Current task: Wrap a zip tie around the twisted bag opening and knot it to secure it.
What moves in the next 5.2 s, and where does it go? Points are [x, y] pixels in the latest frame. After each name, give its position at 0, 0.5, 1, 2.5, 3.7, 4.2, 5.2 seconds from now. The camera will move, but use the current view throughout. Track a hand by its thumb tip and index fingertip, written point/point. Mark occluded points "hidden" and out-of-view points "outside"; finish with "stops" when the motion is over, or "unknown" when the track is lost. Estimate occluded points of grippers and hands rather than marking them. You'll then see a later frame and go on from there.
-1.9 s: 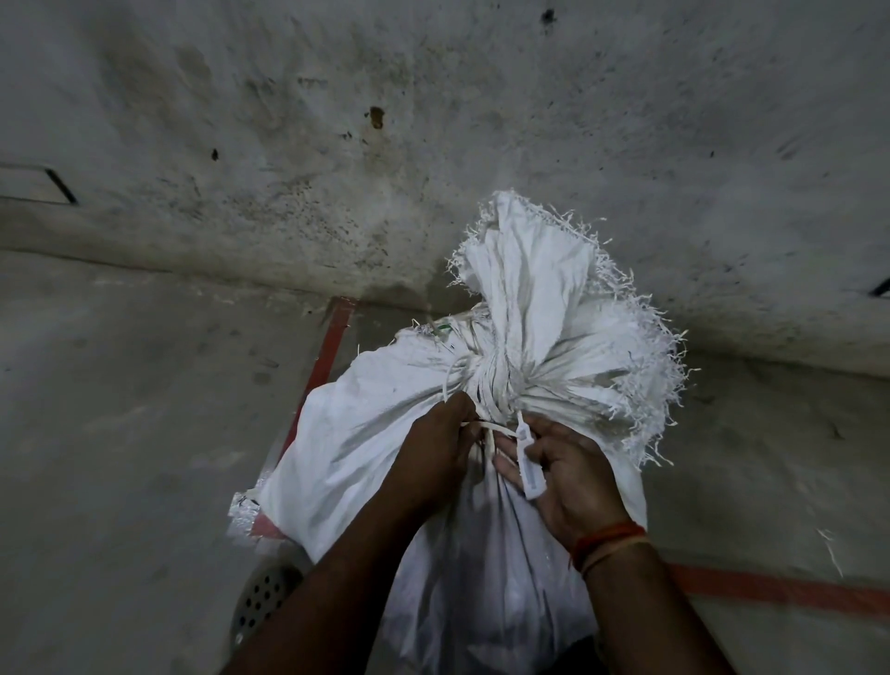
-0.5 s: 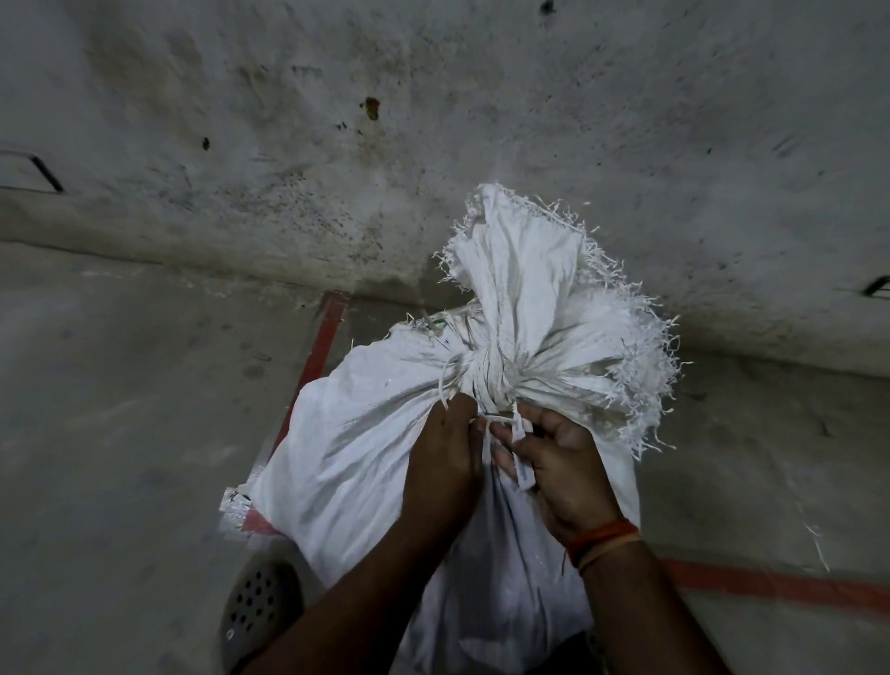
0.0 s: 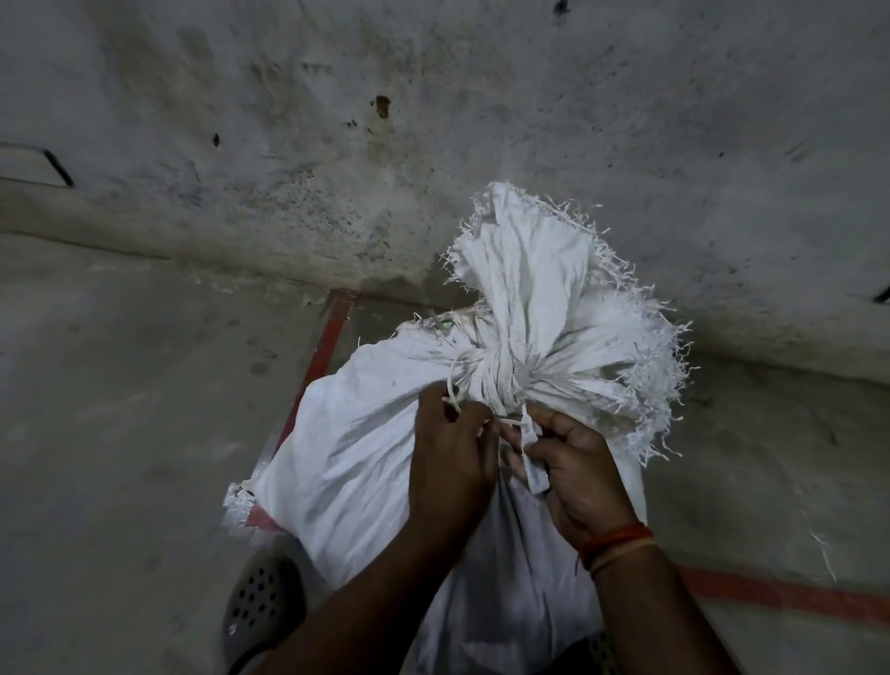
white plastic tie strip: [517, 425] [520, 420] [523, 421] [517, 426] [511, 432] [503, 417] [495, 413]
left hand: [490, 426]/[488, 422] [511, 424]/[510, 418] [513, 423]/[513, 418] [504, 427]/[514, 419] [508, 445]/[492, 449] [495, 429]/[492, 410] [485, 410]/[490, 402]
right hand: [523, 447]/[517, 404] [521, 450]/[510, 406] [524, 454]/[509, 410] [532, 443]/[529, 421] [521, 452]/[516, 450] [569, 477]/[566, 481] [506, 448]/[498, 458]

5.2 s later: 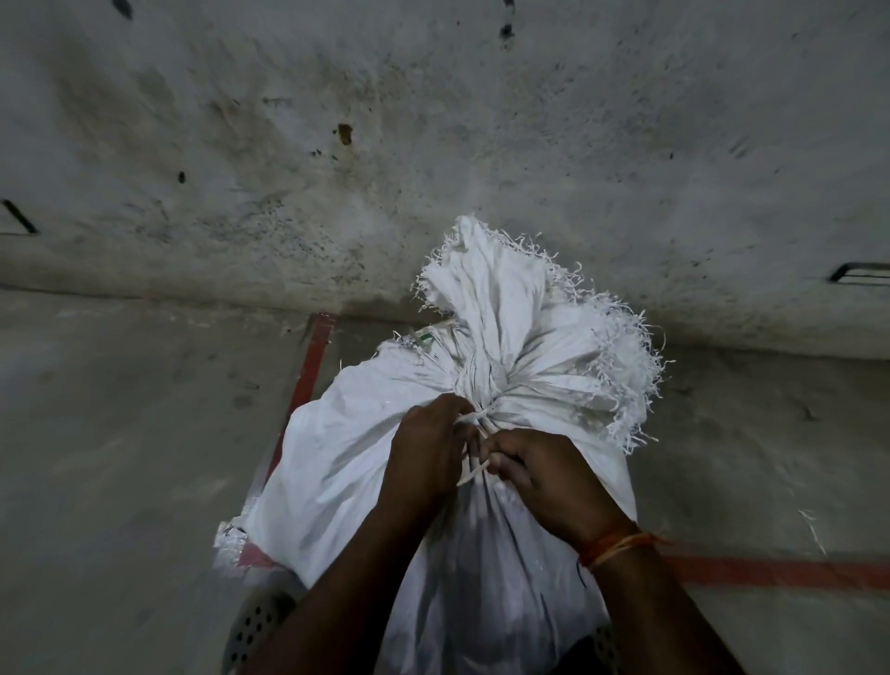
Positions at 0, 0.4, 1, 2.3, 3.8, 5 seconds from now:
left hand: [466, 423]/[472, 415] [472, 425]/[464, 404] [464, 416]/[465, 410] [458, 415]/[461, 402] [483, 413]/[486, 422] [456, 410]/[459, 428]
right hand: [490, 458]/[483, 469] [494, 465]/[498, 469] [513, 439]/[512, 441] [506, 439]/[492, 436] [484, 422]/[480, 429] [485, 428]/[493, 422]

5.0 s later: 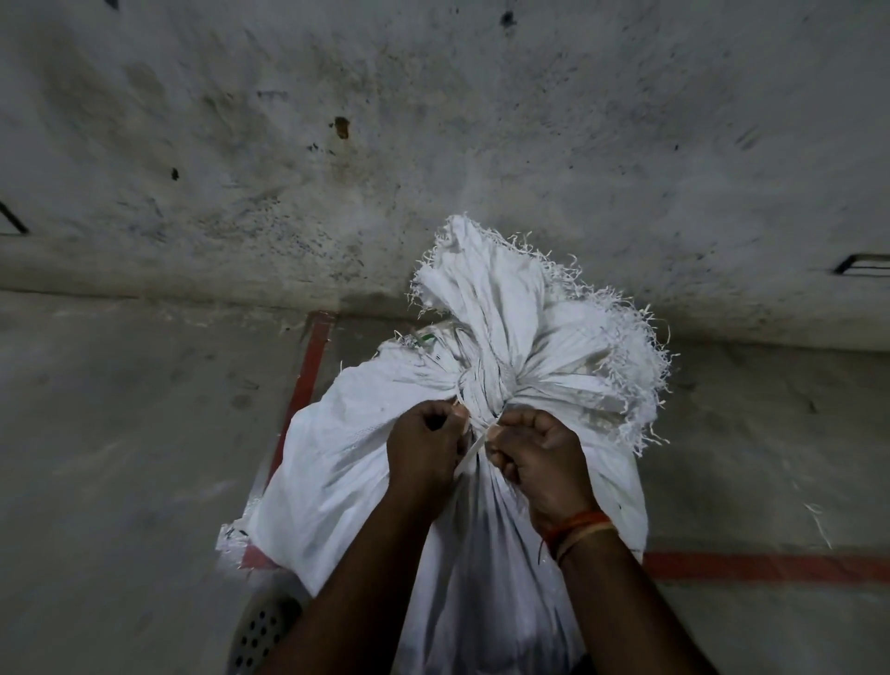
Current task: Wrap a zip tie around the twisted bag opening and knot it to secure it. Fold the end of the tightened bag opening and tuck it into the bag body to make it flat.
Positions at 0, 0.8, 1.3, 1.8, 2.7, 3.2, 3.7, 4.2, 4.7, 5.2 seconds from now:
white woven sack: [452, 466] [464, 435] [505, 420] [515, 491] [492, 504] [511, 509] [509, 551] [498, 572] [501, 561] [495, 534]
white plastic tie strip: [477, 437] [505, 447] stops
left hand: [461, 412]/[465, 431] [501, 309]/[481, 304] [540, 236]/[538, 125] [635, 258]/[552, 226] [507, 198]/[517, 306] [543, 293]/[481, 202] [544, 307]/[513, 323] [511, 312]/[508, 360] [543, 429]/[510, 348] [490, 354]/[486, 385]
right hand: [492, 431]/[500, 425] [542, 320]/[564, 318] [516, 148]/[517, 155] [585, 103]/[554, 144] [532, 286]/[523, 303] [584, 248]/[582, 294] [584, 237]/[585, 255] [558, 414]/[545, 332] [559, 374]/[558, 353] [509, 440]/[529, 342]

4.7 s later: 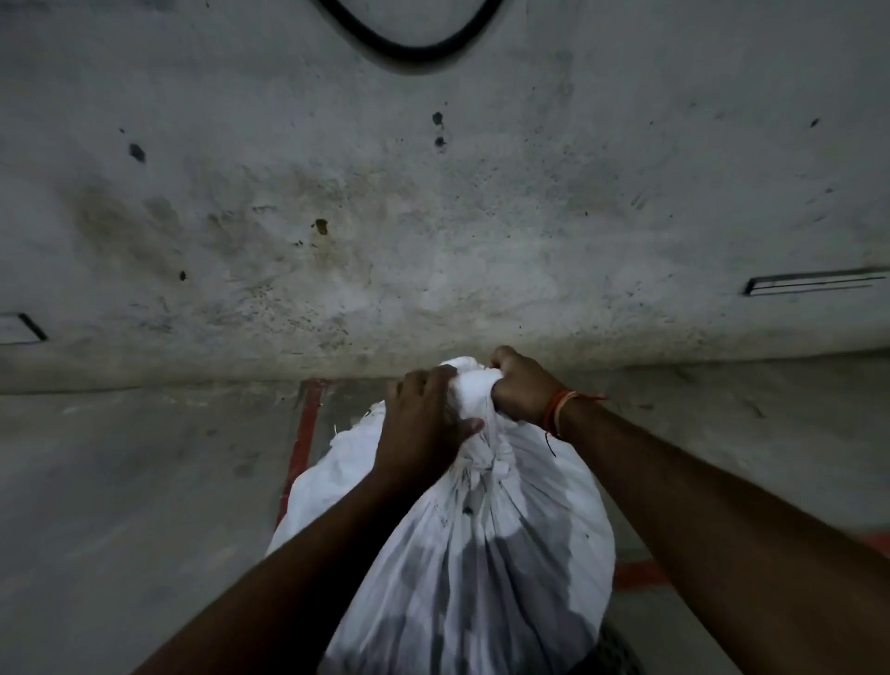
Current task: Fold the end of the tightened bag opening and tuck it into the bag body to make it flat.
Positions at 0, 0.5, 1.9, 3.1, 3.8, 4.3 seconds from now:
white woven sack: [466, 536] [462, 520] [440, 501] [444, 498] [462, 196] outside
white plastic tie strip: [480, 470] [480, 470] [480, 470] [480, 470] [508, 185] outside
left hand: [484, 429]/[455, 374] [445, 383]/[446, 408] [425, 502]/[424, 428] [428, 466]/[427, 417] [430, 167]/[432, 172] outside
right hand: [494, 390]/[492, 375] [463, 444]/[473, 370] [459, 494]/[466, 415] [494, 469]/[476, 416] [572, 186]/[530, 151] outside

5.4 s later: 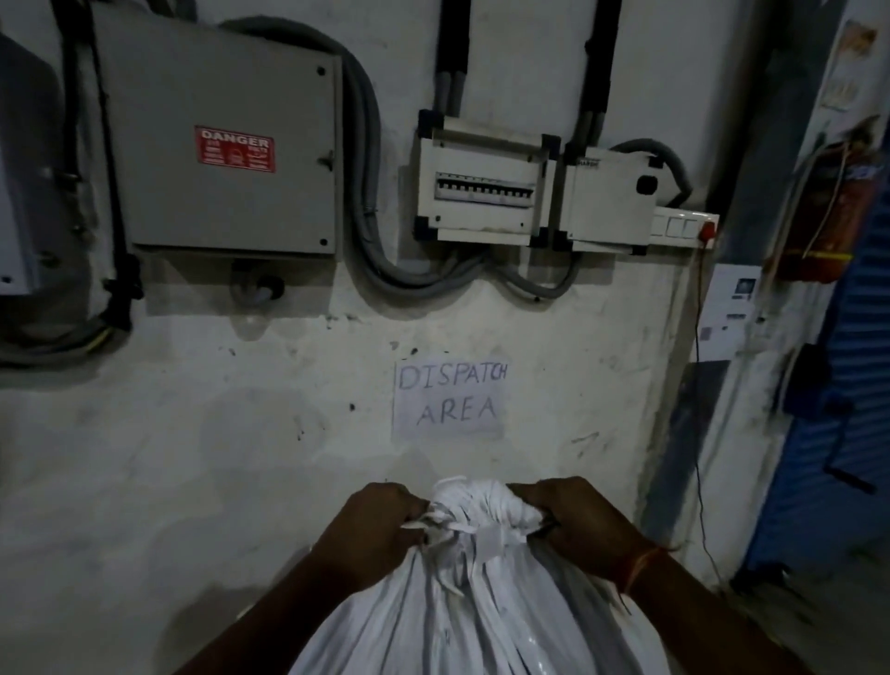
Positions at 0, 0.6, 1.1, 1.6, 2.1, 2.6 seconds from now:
white woven sack: [480, 598] [567, 548] [560, 651] outside outside outside
white plastic tie strip: [476, 539] [534, 511] [531, 629] outside outside outside
left hand: [428, 525]/[420, 526] [510, 506]/[496, 507] [511, 617]/[506, 606] outside outside outside
right hand: [524, 526]/[494, 488] [583, 492]/[552, 470] [582, 593]/[549, 568] outside outside outside

